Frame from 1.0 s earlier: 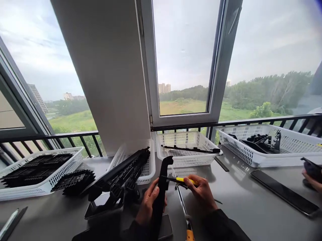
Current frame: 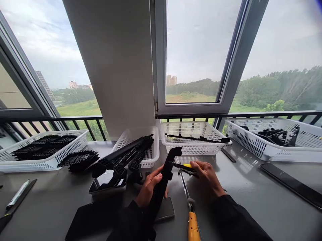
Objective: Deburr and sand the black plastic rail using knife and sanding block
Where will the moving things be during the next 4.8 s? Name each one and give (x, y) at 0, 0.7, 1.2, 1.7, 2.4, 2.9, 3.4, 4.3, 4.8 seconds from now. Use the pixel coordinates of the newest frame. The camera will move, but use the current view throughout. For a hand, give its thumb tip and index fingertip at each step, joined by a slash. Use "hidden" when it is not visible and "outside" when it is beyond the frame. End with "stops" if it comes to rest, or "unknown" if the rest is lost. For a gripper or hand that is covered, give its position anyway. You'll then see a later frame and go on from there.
long black plastic rail: (160, 187) (162, 195) (159, 186) (157, 187) (155, 193) (154, 193) (155, 194) (156, 193) (157, 192)
yellow and black utility knife: (186, 167) (186, 170) (179, 164) (179, 164) (174, 170) (174, 169) (176, 166) (176, 165) (175, 163)
left hand: (163, 172)/(169, 165) (167, 177)/(174, 171) (159, 171)/(163, 162) (158, 171)/(161, 160) (155, 171)/(157, 159) (155, 172)/(157, 160) (156, 172)/(157, 159) (155, 169)/(154, 158) (159, 174)/(158, 159)
right hand: (190, 160)/(199, 173) (190, 163)/(199, 176) (184, 162)/(189, 174) (179, 165)/(185, 175) (175, 173)/(182, 180) (176, 172)/(184, 180) (176, 169)/(186, 179) (175, 169)/(186, 181) (176, 168)/(182, 177)

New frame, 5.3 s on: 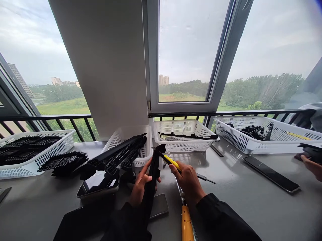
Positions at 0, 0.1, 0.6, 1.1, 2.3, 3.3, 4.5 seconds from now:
long black plastic rail: (150, 186) (150, 186) (147, 184) (147, 182) (145, 178) (148, 170) (150, 166)
yellow and black utility knife: (169, 160) (169, 160) (168, 161) (169, 161) (173, 161) (163, 170) (174, 156)
left hand: (152, 174)/(153, 156) (152, 173)/(152, 156) (146, 166)/(152, 157) (145, 163)/(155, 174) (146, 165)/(151, 168) (148, 166)/(153, 161) (152, 169)/(153, 157)
right hand: (170, 164)/(174, 173) (169, 164)/(173, 172) (168, 165)/(175, 175) (169, 165)/(177, 175) (173, 163)/(184, 174) (165, 170)/(175, 181) (180, 166)/(175, 155)

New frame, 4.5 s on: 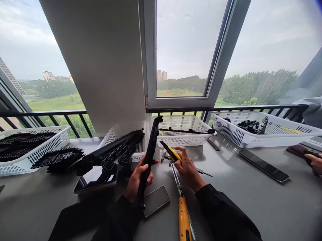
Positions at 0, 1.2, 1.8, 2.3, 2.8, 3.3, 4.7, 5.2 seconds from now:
long black plastic rail: (148, 162) (147, 164) (147, 162) (146, 165) (146, 164) (147, 164) (157, 164) (159, 165)
yellow and black utility knife: (172, 152) (172, 162) (170, 166) (170, 167) (166, 166) (158, 166) stops
grey rectangular sanding block: (155, 201) (155, 201) (155, 201) (155, 201) (155, 201) (157, 206) (164, 184) (166, 184)
left hand: (150, 165)/(151, 153) (148, 166)/(148, 153) (148, 167)/(146, 154) (146, 165)/(148, 154) (146, 166)/(148, 154) (146, 165)/(151, 169) (153, 165)/(157, 178) (155, 168)/(164, 181)
right hand: (177, 162)/(173, 151) (175, 165)/(167, 156) (173, 165)/(163, 161) (175, 168)/(164, 162) (172, 172)/(163, 163) (156, 215)/(148, 212) (157, 178)/(167, 173) (158, 175)/(165, 160)

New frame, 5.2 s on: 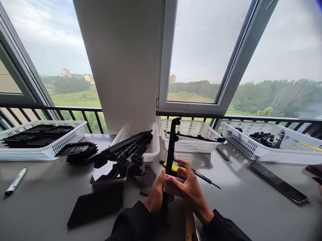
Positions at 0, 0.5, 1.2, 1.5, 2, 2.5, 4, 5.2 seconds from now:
long black plastic rail: (169, 166) (162, 164) (154, 163) (154, 162) (155, 163) (152, 163) (160, 164) (169, 177)
grey rectangular sanding block: (175, 185) (173, 176) (173, 175) (170, 177) (170, 177) (172, 177) (171, 177) (179, 167)
left hand: (166, 168)/(173, 182) (164, 169)/(169, 168) (166, 167)/(168, 175) (164, 166)/(163, 180) (165, 166)/(161, 181) (160, 163)/(159, 178) (163, 164)/(165, 159) (173, 178)/(178, 175)
right hand: (167, 176)/(174, 162) (173, 172)/(175, 172) (170, 173)/(174, 174) (167, 176)/(173, 177) (168, 176)/(173, 178) (172, 174)/(178, 179) (171, 173)/(176, 177) (182, 161)/(187, 175)

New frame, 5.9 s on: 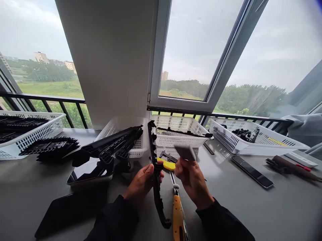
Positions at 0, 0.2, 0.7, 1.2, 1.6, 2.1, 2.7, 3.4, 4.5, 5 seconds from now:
long black plastic rail: (156, 174) (151, 175) (150, 170) (150, 168) (154, 171) (156, 172) (156, 174) (156, 176) (159, 179) (163, 177)
grey rectangular sanding block: (185, 153) (164, 166) (155, 181) (157, 180) (168, 170) (169, 167) (169, 165) (174, 152) (163, 164) (171, 156)
left hand: (153, 165)/(163, 164) (148, 160)/(159, 162) (147, 159)/(160, 164) (147, 158)/(158, 165) (150, 161)/(160, 164) (155, 165)/(160, 172) (157, 166)/(161, 170) (159, 170)/(166, 171) (159, 180)/(164, 178) (162, 185)/(170, 171)
right hand: (178, 157)/(178, 160) (169, 170)/(163, 157) (159, 173)/(160, 171) (162, 172)/(163, 170) (170, 164)/(171, 163) (172, 161)/(173, 162) (171, 160)/(172, 161) (178, 156)/(173, 159) (172, 158)/(177, 172) (176, 156)/(179, 170)

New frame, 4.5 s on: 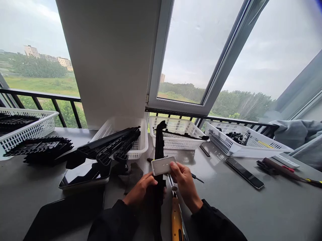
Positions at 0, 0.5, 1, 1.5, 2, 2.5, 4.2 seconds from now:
long black plastic rail: (159, 181) (162, 179) (161, 181) (160, 181) (157, 178) (155, 178) (151, 173)
grey rectangular sanding block: (163, 166) (171, 158) (164, 162) (162, 164) (165, 163) (163, 164) (153, 163)
left hand: (159, 182)/(164, 180) (161, 187)/(169, 173) (160, 189)/(169, 175) (162, 188)/(169, 176) (166, 181)/(163, 182) (166, 178)/(162, 181) (164, 169)/(161, 180)
right hand: (172, 160)/(176, 173) (175, 158)/(178, 171) (172, 159)/(176, 172) (173, 159)/(176, 173) (171, 161)/(175, 175) (168, 163)/(172, 177) (162, 158)/(167, 172)

